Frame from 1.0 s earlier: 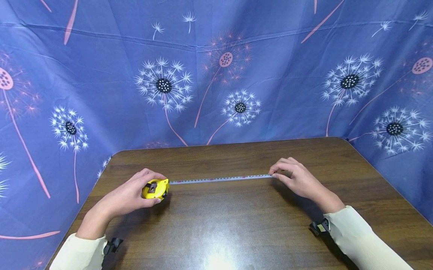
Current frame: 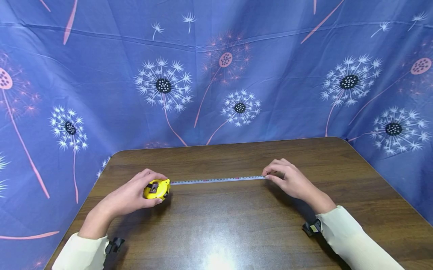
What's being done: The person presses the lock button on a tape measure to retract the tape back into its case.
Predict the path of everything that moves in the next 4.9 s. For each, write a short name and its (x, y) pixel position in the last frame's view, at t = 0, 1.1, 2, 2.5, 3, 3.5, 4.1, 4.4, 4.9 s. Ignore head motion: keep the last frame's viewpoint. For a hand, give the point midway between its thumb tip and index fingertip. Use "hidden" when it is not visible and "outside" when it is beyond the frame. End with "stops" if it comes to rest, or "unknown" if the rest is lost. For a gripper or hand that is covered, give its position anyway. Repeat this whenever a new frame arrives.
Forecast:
yellow tape measure: (157, 190) (160, 190) (167, 190) (169, 190) (171, 189) (174, 188) (177, 188) stops
left hand: (167, 192) (171, 192) (176, 193) (179, 193) (181, 192) (184, 192) (187, 192) stops
right hand: (270, 178) (265, 177) (263, 179) (262, 179) (260, 179) (257, 179) (255, 180) (253, 180) (251, 181)

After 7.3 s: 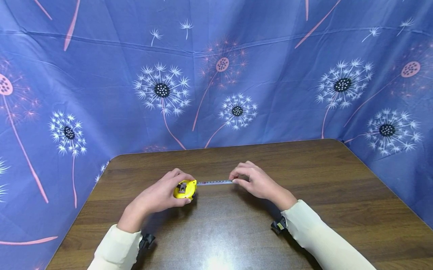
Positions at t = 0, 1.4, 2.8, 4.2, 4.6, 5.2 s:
yellow tape measure: (185, 190) (191, 190) (194, 189) (197, 189) stops
left hand: (195, 193) (201, 193) (204, 193) (207, 193) stops
right hand: (236, 182) (228, 183) (224, 183) (220, 184) stops

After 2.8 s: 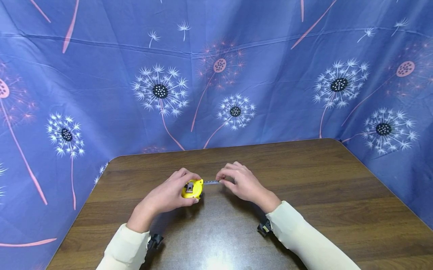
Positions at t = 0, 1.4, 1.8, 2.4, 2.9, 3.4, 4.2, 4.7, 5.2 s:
yellow tape measure: (193, 189) (196, 189) (196, 189) (197, 189) (195, 190) (191, 191) (186, 193) (182, 196) (181, 197)
right hand: (222, 183) (219, 184) (218, 184) (217, 184) (219, 183) (220, 183) (234, 181) (249, 183) (258, 183)

